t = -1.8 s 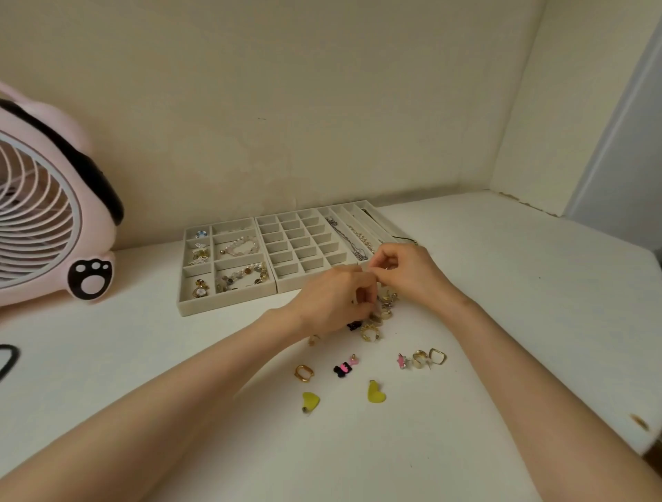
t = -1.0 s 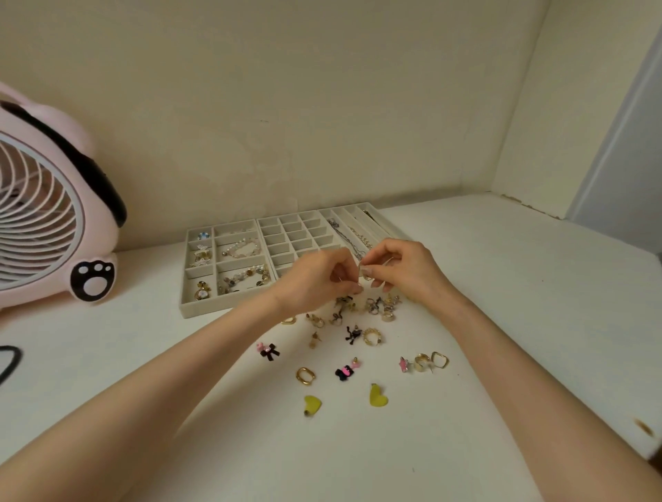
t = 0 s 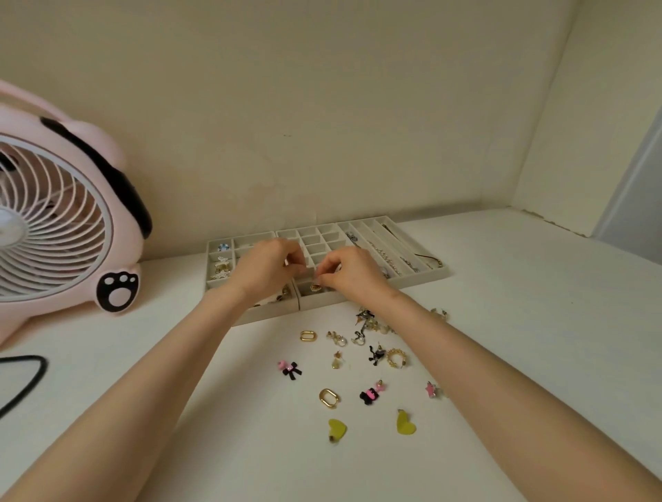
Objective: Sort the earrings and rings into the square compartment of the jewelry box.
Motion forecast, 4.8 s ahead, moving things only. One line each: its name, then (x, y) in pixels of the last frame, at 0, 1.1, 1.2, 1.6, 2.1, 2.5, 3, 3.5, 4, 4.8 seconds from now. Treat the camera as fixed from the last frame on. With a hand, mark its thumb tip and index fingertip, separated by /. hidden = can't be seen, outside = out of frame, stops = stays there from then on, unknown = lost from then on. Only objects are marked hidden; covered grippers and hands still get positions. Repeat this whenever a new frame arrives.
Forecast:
ornate gold ring: (439, 315) (439, 315) (439, 315) (439, 315) (439, 315) (439, 315) (439, 315) (439, 315) (439, 315) (429, 297)
left hand: (306, 266)/(302, 266) (354, 283)/(356, 281) (349, 280)/(351, 278) (318, 259)/(320, 257) (316, 262)/(315, 261) (313, 265)/(316, 265) (324, 270)/(325, 269) (320, 268)/(321, 267) (354, 288)/(357, 286) (351, 297)/(360, 294)
right hand: (312, 279)/(312, 278) (403, 319)/(402, 313) (403, 309)/(401, 304) (356, 276)/(346, 259) (340, 278)/(317, 265) (342, 274)/(322, 269) (344, 275)/(329, 269) (357, 270)/(332, 263) (419, 287)/(411, 281) (429, 303)/(420, 294)

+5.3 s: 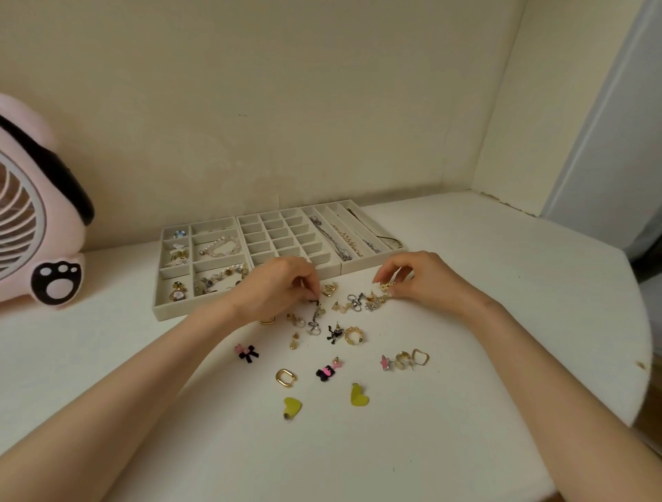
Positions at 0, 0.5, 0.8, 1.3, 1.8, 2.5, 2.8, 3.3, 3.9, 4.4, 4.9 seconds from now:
wide gold ring: (402, 360) (402, 360) (399, 355) (323, 254) (309, 248) (300, 263) (303, 268) (296, 269) hidden hidden hidden
ornate gold ring: (385, 288) (385, 292) (385, 292) (385, 292) (385, 292) (385, 292) (385, 292) (385, 292) (385, 292) (382, 285) (323, 257)
left hand: (310, 294)/(316, 297) (318, 284)/(322, 282) (276, 235)/(279, 231) (272, 257)/(290, 238) (283, 261)/(299, 245) (274, 249)/(288, 232) (277, 257)/(293, 240) (279, 257)/(294, 239) (300, 258)/(307, 256) (315, 267)/(321, 266) (286, 247)/(293, 246)
right hand: (384, 293)/(375, 284) (404, 373)/(392, 349) (388, 361)/(392, 352) (316, 252)/(316, 245) (305, 243)/(304, 239) (299, 258)/(294, 255) (299, 263)/(296, 262) (292, 266)/(289, 262) (356, 263)/(351, 259) (382, 289)/(379, 284) (328, 258)/(323, 257)

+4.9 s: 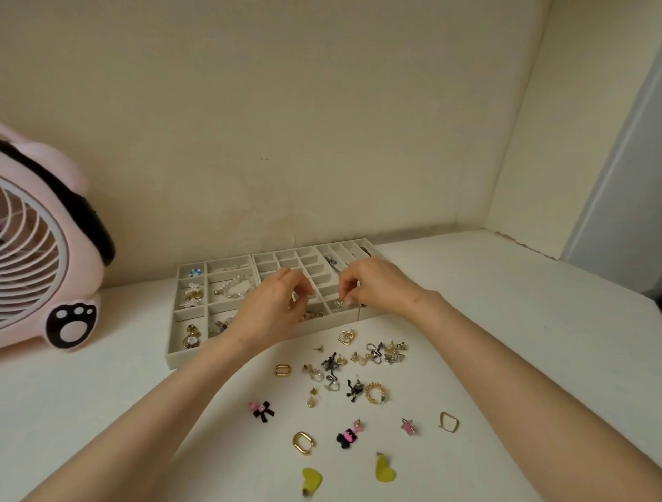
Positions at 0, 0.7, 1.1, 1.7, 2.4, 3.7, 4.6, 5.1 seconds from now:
pink star earring: (408, 426) (408, 426) (408, 426) (408, 426) (408, 426) (408, 426) (406, 426) (382, 366)
beaded gold ring: (375, 393) (375, 393) (374, 392) (356, 331) (337, 306) stops
small star earring: (392, 354) (392, 354) (392, 354) (392, 354) (392, 354) (392, 354) (402, 343) (389, 332)
left hand: (304, 292)/(311, 291) (325, 308)/(326, 304) (379, 383)/(382, 361) (358, 323)/(364, 323) (337, 289)/(324, 291) (353, 320)/(357, 315) (414, 415)/(411, 393) (386, 365)/(388, 362)
right hand: (345, 302)/(341, 302) (351, 298)/(340, 304) (361, 317)/(354, 322) (372, 315)/(364, 316) (374, 311)/(368, 315) (380, 321)/(374, 320) (389, 334)/(396, 331) (388, 333)/(381, 324)

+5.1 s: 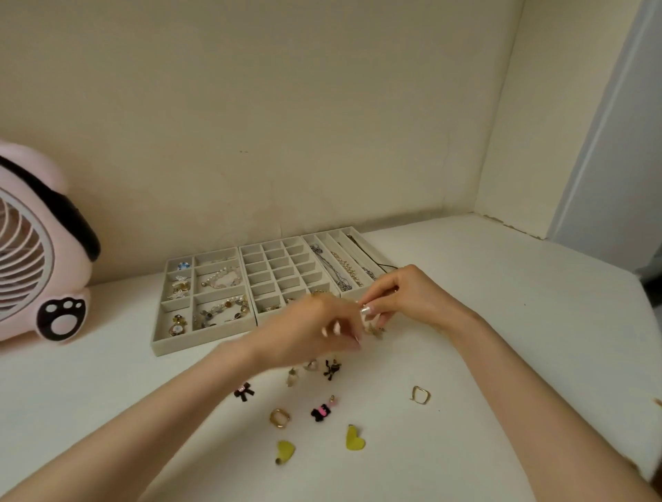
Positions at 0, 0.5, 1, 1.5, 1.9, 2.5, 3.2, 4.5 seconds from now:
pink star earring: (358, 345) (318, 325) (286, 309) (260, 295) stops
small star earring: (367, 314) (342, 301) (279, 284) (271, 292) (268, 294) hidden hidden hidden
left hand: (360, 343)/(362, 341) (268, 280)/(265, 281) (259, 283)/(254, 281) (239, 267)/(237, 272) (241, 265)/(239, 269) (245, 271)/(247, 274) (243, 271)/(245, 275) (253, 393)/(248, 377)
right hand: (366, 315)/(359, 306) (345, 298)/(336, 291) (277, 283)/(273, 277) (271, 286)/(268, 285) (270, 284)/(265, 284) (272, 273)/(265, 276) (268, 276)/(270, 266) (330, 410)/(322, 393)

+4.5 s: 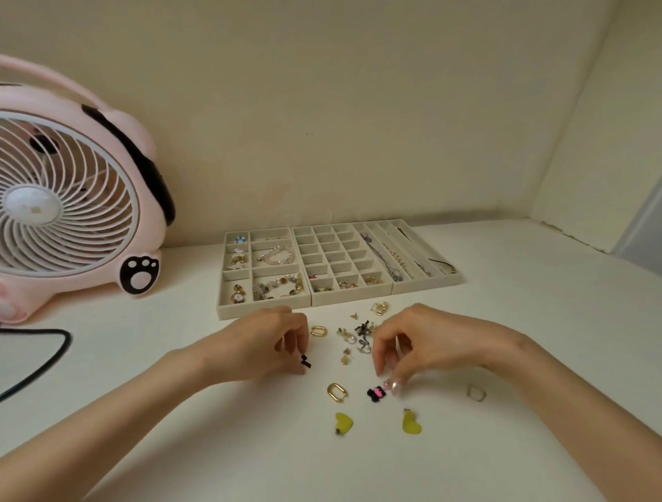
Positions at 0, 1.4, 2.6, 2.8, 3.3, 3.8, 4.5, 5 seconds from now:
pink and black bow earring: (304, 360) hidden (340, 271) (340, 271) (340, 271) (340, 271) (340, 271) hidden
pink and black bow earring: (379, 392) (383, 275) (347, 270) (348, 271) (348, 271) (348, 271) (348, 271) hidden
black bow earring: (385, 356) (385, 356) (385, 356) (385, 356) (385, 356) (384, 356) (389, 326) (389, 313)
black bow earring: (363, 330) (363, 330) (363, 330) (363, 330) (363, 330) (361, 329) (359, 328) (373, 308)
left hand: (310, 367)/(307, 351) (339, 263)/(347, 269) (324, 266)/(325, 267) (327, 271)/(327, 270) (354, 311)/(358, 306) (368, 328)/(367, 320) (353, 332)/(355, 320) (365, 303)/(362, 307)
right hand: (386, 393)/(379, 376) (381, 270)/(382, 271) (350, 259)/(345, 263) (352, 256)/(345, 261) (355, 264)/(353, 264) (387, 368)/(379, 351) (401, 332)/(395, 319) (395, 309)/(389, 307)

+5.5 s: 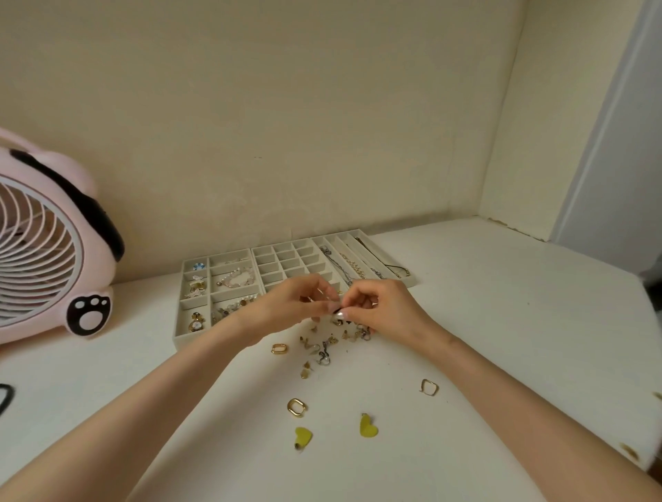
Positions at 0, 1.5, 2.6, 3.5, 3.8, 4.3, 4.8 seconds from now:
black bow earring: (338, 312) (364, 306) (324, 282) stops
silver bow earring: (365, 330) (365, 330) (365, 330) (365, 330) (361, 326) (364, 302) (355, 275)
silver bow earring: (324, 354) (324, 354) (324, 354) (324, 354) (323, 353) (326, 315) hidden
left hand: (337, 306)/(337, 303) (316, 264)/(319, 263) (296, 265)/(298, 268) (335, 309)/(339, 306) (331, 339)/(332, 330) (330, 314)/(330, 311) (319, 259)/(316, 256)
right hand: (338, 316)/(342, 313) (367, 301)/(362, 295) (329, 274)/(323, 277) (366, 325)/(366, 320) (363, 327)/(368, 320) (365, 300)/(364, 293) (354, 273)/(352, 269)

